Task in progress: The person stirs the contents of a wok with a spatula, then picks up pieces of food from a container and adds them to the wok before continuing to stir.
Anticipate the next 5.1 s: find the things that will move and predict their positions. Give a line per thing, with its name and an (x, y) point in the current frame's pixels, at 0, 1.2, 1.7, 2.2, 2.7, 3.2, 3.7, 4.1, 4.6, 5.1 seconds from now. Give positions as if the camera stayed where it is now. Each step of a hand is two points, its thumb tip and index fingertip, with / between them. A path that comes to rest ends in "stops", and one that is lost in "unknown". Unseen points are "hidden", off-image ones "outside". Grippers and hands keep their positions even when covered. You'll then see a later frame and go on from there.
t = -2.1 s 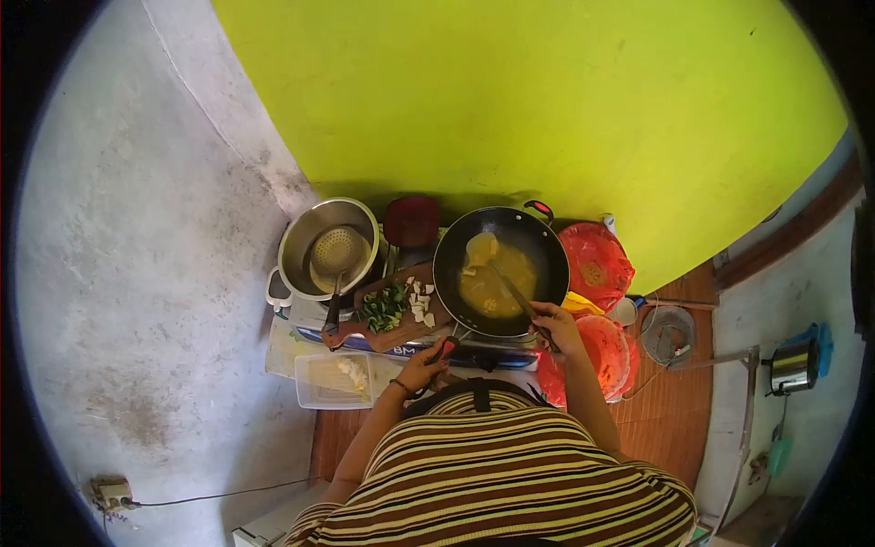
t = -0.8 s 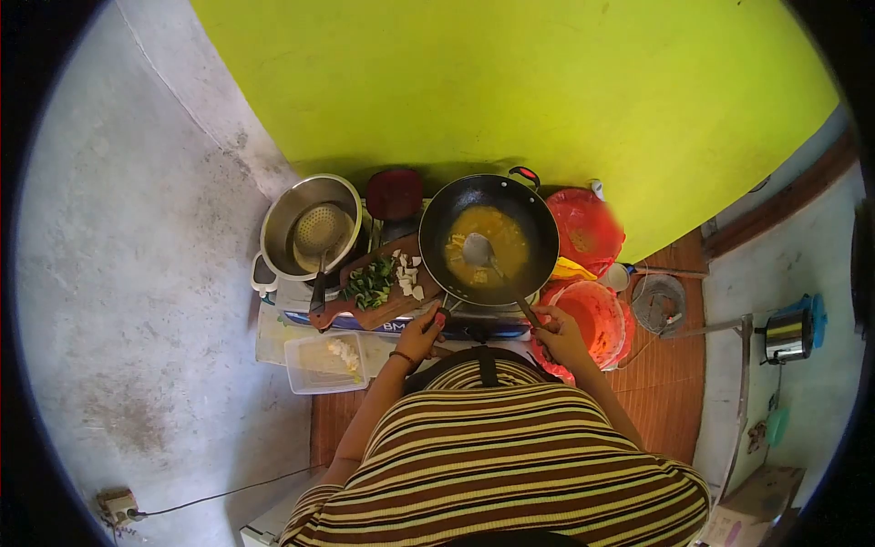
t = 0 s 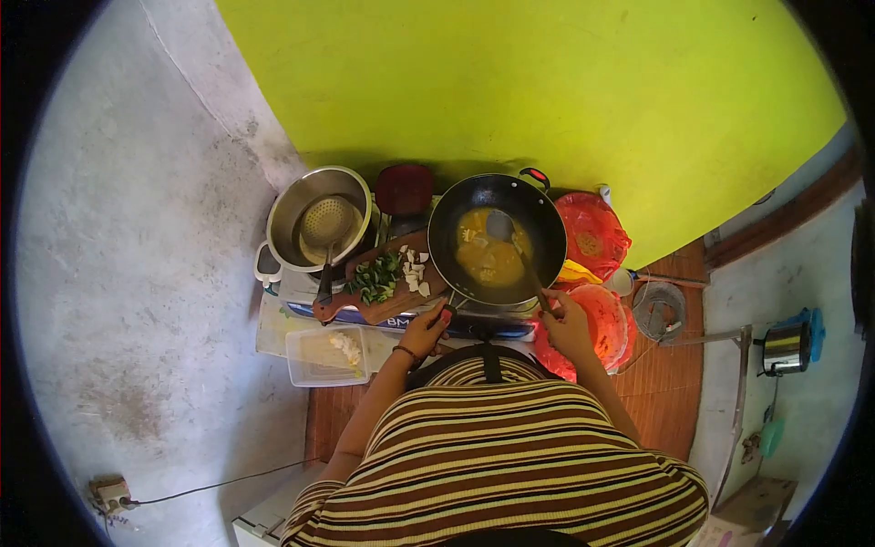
metal spatula with dark handle: (526, 267) (516, 295) (540, 259) (536, 275) (536, 259) (534, 266) (538, 263) (533, 267) (539, 260) (532, 266)
right hand: (545, 316)/(545, 295) (548, 335)/(542, 312) (560, 302)/(560, 283) (548, 306)/(546, 288) (546, 293)/(545, 275) stops

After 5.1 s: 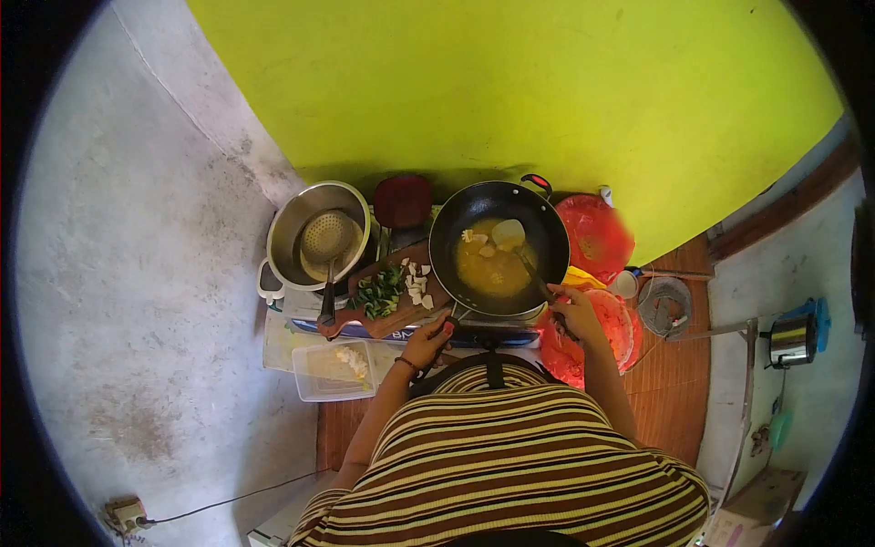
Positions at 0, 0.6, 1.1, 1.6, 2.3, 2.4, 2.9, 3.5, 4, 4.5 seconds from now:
metal spatula with dark handle: (535, 276) (542, 275) (529, 269) (543, 281) (539, 272) (543, 275) (529, 281) (516, 281) (546, 275) (527, 276)

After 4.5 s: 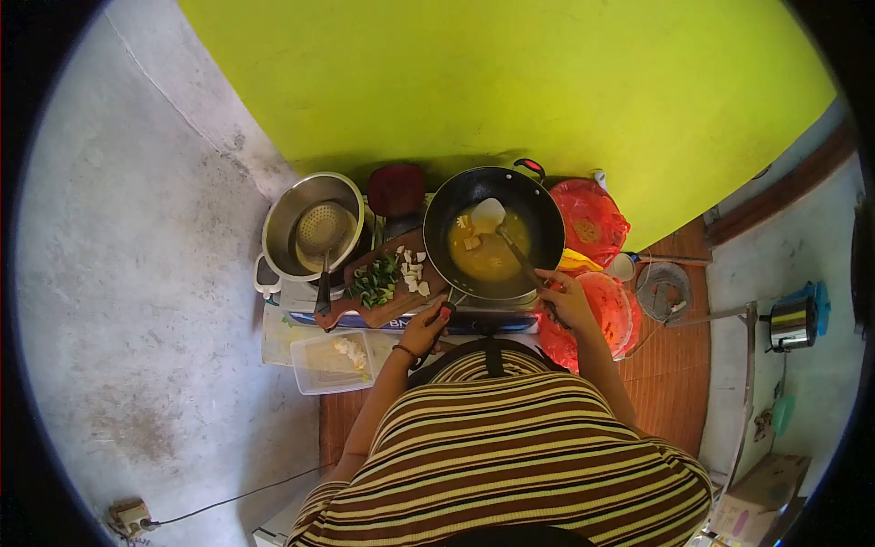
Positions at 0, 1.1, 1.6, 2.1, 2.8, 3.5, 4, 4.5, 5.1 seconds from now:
metal spatula with dark handle: (522, 258) (536, 244) (542, 244) (515, 254) (542, 253) (527, 246) (536, 260) (519, 252) (537, 259)
right hand: (541, 292)/(537, 273) (549, 285)/(551, 266) (550, 278)/(551, 264) (532, 269)/(526, 258) (553, 282)/(551, 269) (545, 281)/(542, 265) (551, 280)/(547, 270) (543, 282)/(538, 266) (551, 281)/(548, 270)

